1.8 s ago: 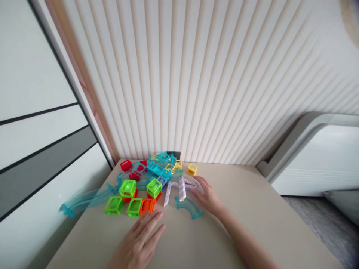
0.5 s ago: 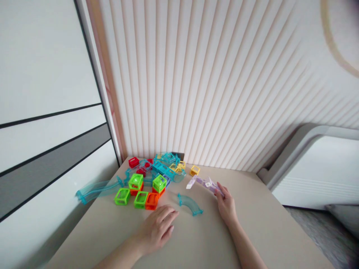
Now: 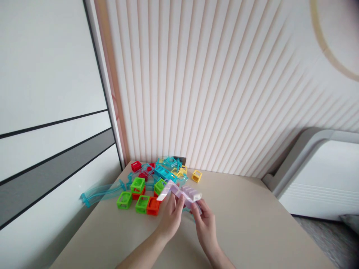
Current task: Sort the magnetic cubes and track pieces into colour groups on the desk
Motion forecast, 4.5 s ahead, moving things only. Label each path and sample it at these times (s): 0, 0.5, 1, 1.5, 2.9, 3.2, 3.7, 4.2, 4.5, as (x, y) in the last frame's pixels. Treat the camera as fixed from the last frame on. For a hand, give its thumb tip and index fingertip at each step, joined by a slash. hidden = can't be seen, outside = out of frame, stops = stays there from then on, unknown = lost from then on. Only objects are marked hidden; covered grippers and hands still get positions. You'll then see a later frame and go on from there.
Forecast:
purple and white snake puzzle: (181, 193) (179, 208) (185, 203) (182, 203) (184, 205) (183, 208) (190, 203) (185, 206) (188, 203)
left hand: (183, 195)/(183, 188) (184, 203)/(186, 196) (192, 209)/(191, 195) (187, 214)/(188, 193) (186, 202)/(185, 198) (189, 206)/(187, 204) (197, 216)/(196, 209) (194, 217)/(191, 208) (194, 214)/(188, 211)
right hand: (192, 205)/(190, 196) (183, 213)/(181, 203) (190, 203)/(189, 205) (185, 212)/(185, 201) (192, 213)/(192, 202) (190, 213)/(188, 202) (192, 202)/(196, 199) (191, 205)/(187, 205) (191, 202)/(192, 199)

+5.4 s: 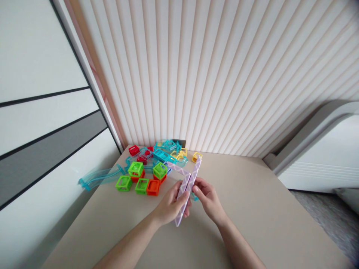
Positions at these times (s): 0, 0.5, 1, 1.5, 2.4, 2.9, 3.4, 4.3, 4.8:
purple and white snake puzzle: (186, 190) (187, 203) (191, 214) (186, 215) (185, 199) (186, 195) (185, 200) (172, 189) (172, 204)
left hand: (189, 192)/(192, 187) (189, 200)/(194, 202) (190, 210)/(191, 211) (187, 208)/(190, 209) (187, 198)/(189, 195) (188, 192)/(191, 188) (179, 184)/(181, 177) (145, 163)/(151, 156) (151, 176)/(157, 163)
right hand: (196, 184)/(190, 180) (220, 172)/(195, 181) (192, 204)/(190, 202) (197, 208)/(190, 204) (207, 182)/(202, 181) (196, 187)/(192, 179) (207, 185)/(204, 177) (189, 262)/outside (196, 215)/(202, 207)

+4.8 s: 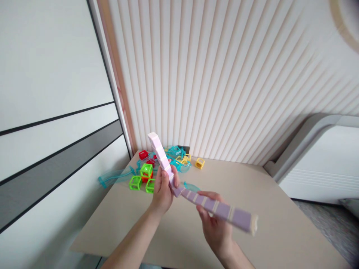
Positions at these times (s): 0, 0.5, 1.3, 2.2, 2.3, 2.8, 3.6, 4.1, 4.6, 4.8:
purple and white snake puzzle: (181, 191) (187, 187) (187, 179) (194, 192) (195, 191) (193, 191) (195, 190) (194, 195) (196, 202) (197, 197)
left hand: (165, 169)/(168, 160) (160, 188)/(159, 176) (181, 180)/(182, 174) (189, 196)/(188, 192) (189, 196)/(188, 191) (189, 198)/(186, 187) (194, 199)/(193, 188) (186, 191)/(188, 189) (189, 194)/(188, 190) (187, 193)/(184, 186)
right hand: (199, 201)/(204, 195) (222, 176)/(218, 179) (204, 208)/(205, 205) (196, 197)/(196, 186) (198, 196)/(198, 185) (203, 191)/(199, 184) (196, 197)/(201, 190) (199, 207)/(203, 200) (205, 214)/(204, 211) (205, 207)/(202, 192)

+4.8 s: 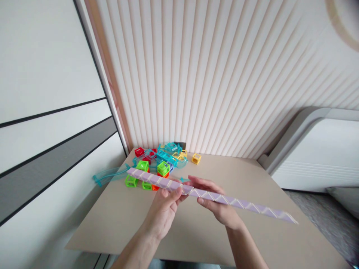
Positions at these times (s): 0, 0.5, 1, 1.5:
left hand: (181, 188)/(179, 181) (183, 188)/(182, 182) (178, 185)/(178, 184) (161, 186)/(168, 184)
right hand: (199, 200)/(196, 187) (197, 190)/(197, 185) (203, 188)/(199, 186) (208, 190)/(201, 190)

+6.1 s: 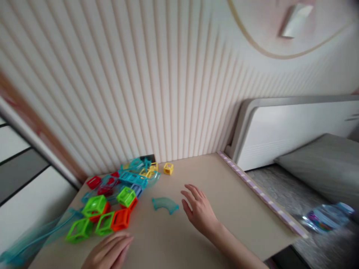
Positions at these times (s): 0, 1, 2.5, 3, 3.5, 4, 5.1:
left hand: (123, 246)/(135, 238) (129, 243)/(138, 233) (114, 232)/(122, 224) (113, 230)/(121, 220) (113, 230)/(123, 221) (116, 231)/(125, 222) (120, 238)/(130, 231)
right hand: (185, 200)/(181, 193) (163, 205)/(159, 197) (162, 203)/(159, 199) (171, 188)/(168, 187) (159, 170)/(153, 165) (159, 172)/(155, 169) (130, 171)/(130, 170)

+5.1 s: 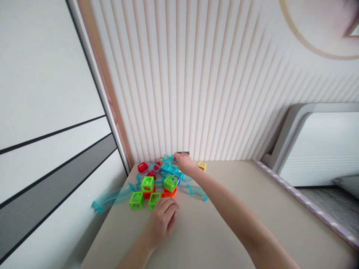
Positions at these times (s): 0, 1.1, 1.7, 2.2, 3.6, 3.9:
clear teal straight track piece: (171, 159) (203, 193) (214, 182) (218, 182) (255, 181) (255, 182)
clear teal straight track piece: (169, 160) hidden (187, 197) (188, 199) (201, 204) (202, 205)
right hand: (174, 162)/(173, 161) (203, 184)/(197, 183) (211, 177)/(212, 170) (213, 177)/(214, 171) (254, 183)/(255, 183) (255, 184)/(255, 184)

